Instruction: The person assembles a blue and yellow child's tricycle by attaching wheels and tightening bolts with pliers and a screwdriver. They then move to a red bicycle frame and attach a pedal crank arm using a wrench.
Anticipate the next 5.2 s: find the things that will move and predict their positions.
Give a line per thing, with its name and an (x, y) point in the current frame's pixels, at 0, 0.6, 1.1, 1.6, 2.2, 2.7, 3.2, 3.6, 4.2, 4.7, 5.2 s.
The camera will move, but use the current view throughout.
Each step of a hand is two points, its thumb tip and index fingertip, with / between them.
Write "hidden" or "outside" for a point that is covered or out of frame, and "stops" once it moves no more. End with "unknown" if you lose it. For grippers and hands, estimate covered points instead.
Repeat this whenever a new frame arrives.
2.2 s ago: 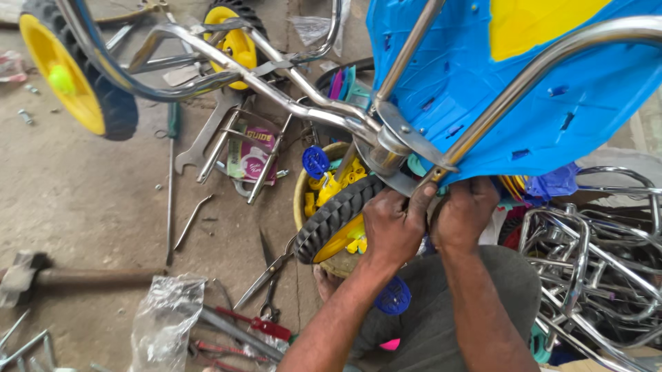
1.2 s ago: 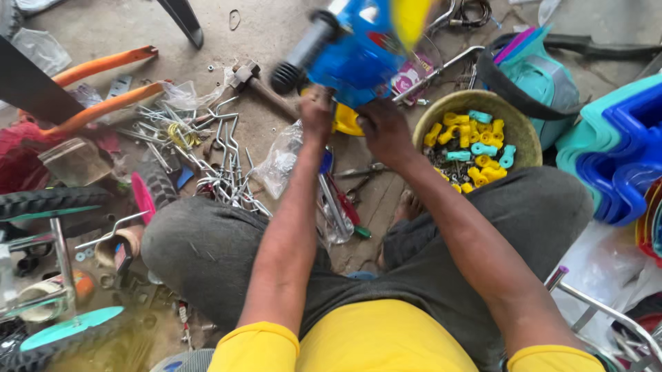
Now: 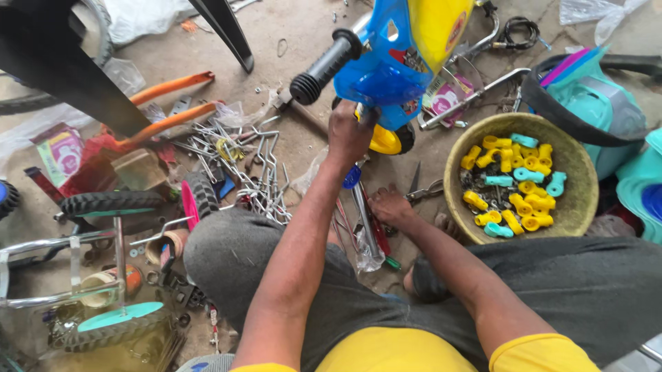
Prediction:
metal pliers: (364, 222) (393, 211) (431, 184) (414, 131) (404, 132) (395, 153) (407, 132) (398, 136) (410, 145) (408, 152) (392, 204)
left hand: (377, 108)/(371, 96) (377, 106)/(372, 95) (377, 107)/(375, 96) (378, 107)/(378, 96) (374, 111)/(375, 103) (373, 116)/(373, 109) (376, 107)/(376, 98) (373, 113)/(373, 105) (377, 107)/(371, 99) (380, 110)/(372, 99) (376, 120)/(368, 118)
right hand: (370, 207)/(370, 202) (398, 202)/(401, 198) (431, 208)/(430, 195) (427, 150)/(420, 149) (408, 145)/(411, 155) (392, 174)/(389, 174) (414, 144)/(412, 150) (395, 148)/(392, 163) (398, 161)/(401, 134) (392, 169)/(403, 141) (376, 212)/(383, 197)

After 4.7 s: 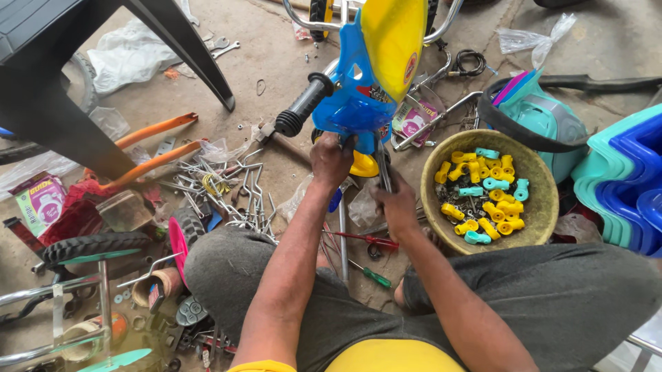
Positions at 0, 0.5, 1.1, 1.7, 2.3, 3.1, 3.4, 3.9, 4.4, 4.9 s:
blue and yellow child's tricycle: (360, 95) (352, 97) (393, 100) (427, 54) (513, 127) (562, 173) (564, 174) (570, 179) (565, 174) (562, 180)
metal pliers: (384, 170) (375, 223) hidden hidden (339, 240) stops
left hand: (355, 137)/(347, 128) (353, 146)/(346, 145) (385, 161)/(384, 163) (417, 138)/(430, 154) (514, 196)/(514, 197) (544, 229)/(527, 231) (546, 229)/(522, 233) (551, 238)/(531, 237) (542, 232)/(521, 235) (538, 238)/(517, 239)
right hand: (372, 189)/(380, 163) (362, 233)/(367, 219) (386, 148)/(383, 146) (444, 111)/(444, 97) (518, 183)/(533, 186) (593, 226)/(595, 214) (613, 231)/(602, 227) (607, 232)/(608, 227) (590, 233)/(586, 226) (560, 228)/(570, 230)

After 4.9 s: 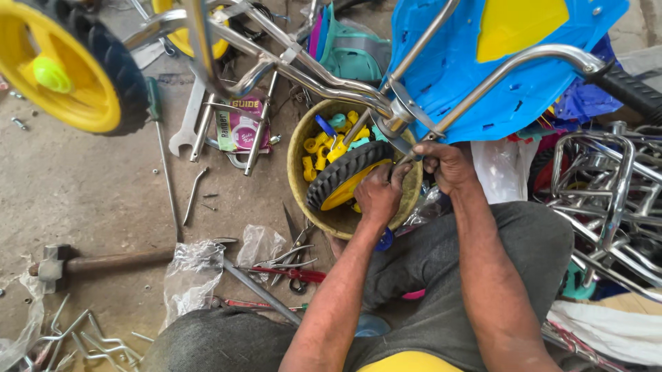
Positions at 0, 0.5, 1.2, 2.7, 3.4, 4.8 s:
blue and yellow child's tricycle: (398, 103) (400, 98) (232, 97) (182, 140) (191, 128) (193, 126)
metal pliers: (253, 305) (253, 305) hidden (280, 222) (272, 204) (271, 195)
left hand: (408, 165)/(393, 172) (408, 161)/(396, 165) (230, 158)/(233, 147) (211, 189)/(204, 188) (216, 179)/(218, 180) (219, 178)/(219, 170)
right hand: (418, 147)/(424, 143) (421, 142)/(430, 131) (287, 163)/(279, 146) (289, 239)/(266, 215) (286, 197)/(262, 179) (278, 187)/(259, 182)

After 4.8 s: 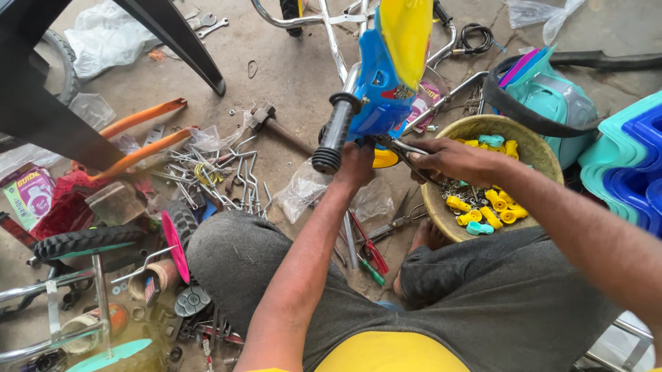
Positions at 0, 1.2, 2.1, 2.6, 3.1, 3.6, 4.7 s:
blue and yellow child's tricycle: (383, 91) (377, 85) (364, 88) (346, 91) (348, 82) (359, 75) (361, 77)
metal pliers: (409, 155) (410, 142) (387, 194) (385, 232) stops
red screwdriver: (370, 246) (370, 246) (370, 246) (361, 232) (403, 201) (375, 192) (384, 178)
left hand: (372, 138)/(376, 132) (369, 129)/(370, 120) (363, 125)/(358, 123) (345, 127)/(340, 127) (350, 117)/(339, 115) (349, 111)/(349, 104) (355, 116)/(352, 112)
right hand: (412, 163)/(399, 155) (413, 165)/(402, 131) (382, 200)/(386, 199) (358, 247)/(361, 234) (421, 217)/(428, 186) (405, 202)/(408, 177) (423, 200)/(410, 172)

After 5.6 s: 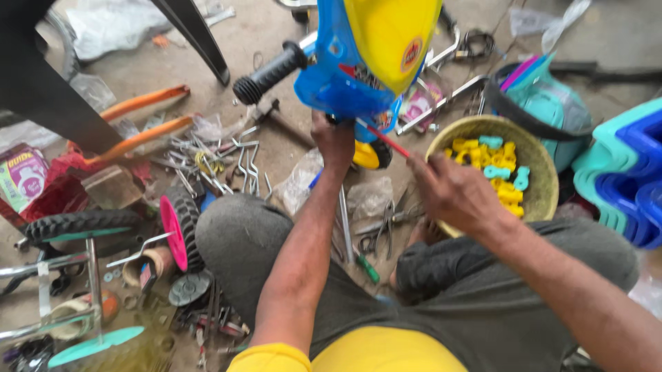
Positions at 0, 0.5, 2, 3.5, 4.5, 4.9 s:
red screwdriver: (401, 151) (423, 157) (415, 158) (421, 133) (420, 138) (422, 142)
left hand: (353, 107)/(336, 97) (356, 107)/(343, 100) (352, 104)/(335, 90) (364, 99)/(345, 89) (357, 100)/(344, 89) (359, 107)/(349, 98)
right hand: (424, 174)/(417, 152) (430, 160)/(424, 163) (434, 156)/(426, 156) (440, 154)/(440, 147) (430, 146)/(446, 141) (432, 149)/(433, 153)

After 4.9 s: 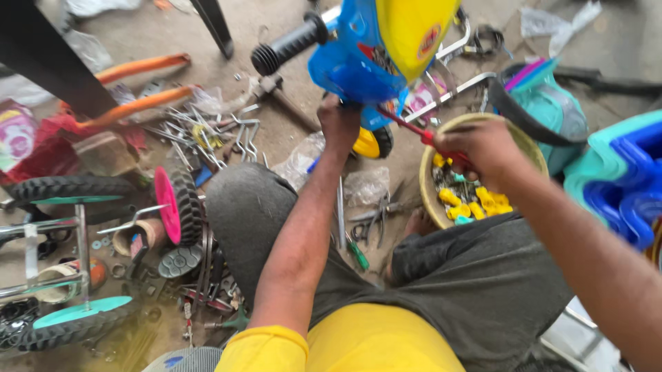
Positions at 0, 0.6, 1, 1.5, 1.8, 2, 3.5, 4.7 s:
blue and yellow child's tricycle: (367, 60) (359, 51) (354, 51) (368, 59) (378, 67) (411, 73) (438, 60) (505, 171)
red screwdriver: (424, 135) (411, 129) (422, 127) (424, 130) (445, 143) (490, 137) (494, 148) (614, 264)
left hand: (364, 95)/(355, 84) (352, 84)/(336, 72) (353, 92)/(334, 75) (360, 101)/(344, 89) (355, 111)/(354, 108) (377, 114)/(377, 103) (402, 119)/(406, 135) (439, 190)/(428, 184)
right hand: (433, 144)/(433, 148) (427, 137)/(424, 126) (428, 130)/(421, 134) (438, 132)/(440, 131) (470, 150)/(473, 148) (518, 154)/(512, 146) (469, 137)/(477, 105) outside/(656, 244)

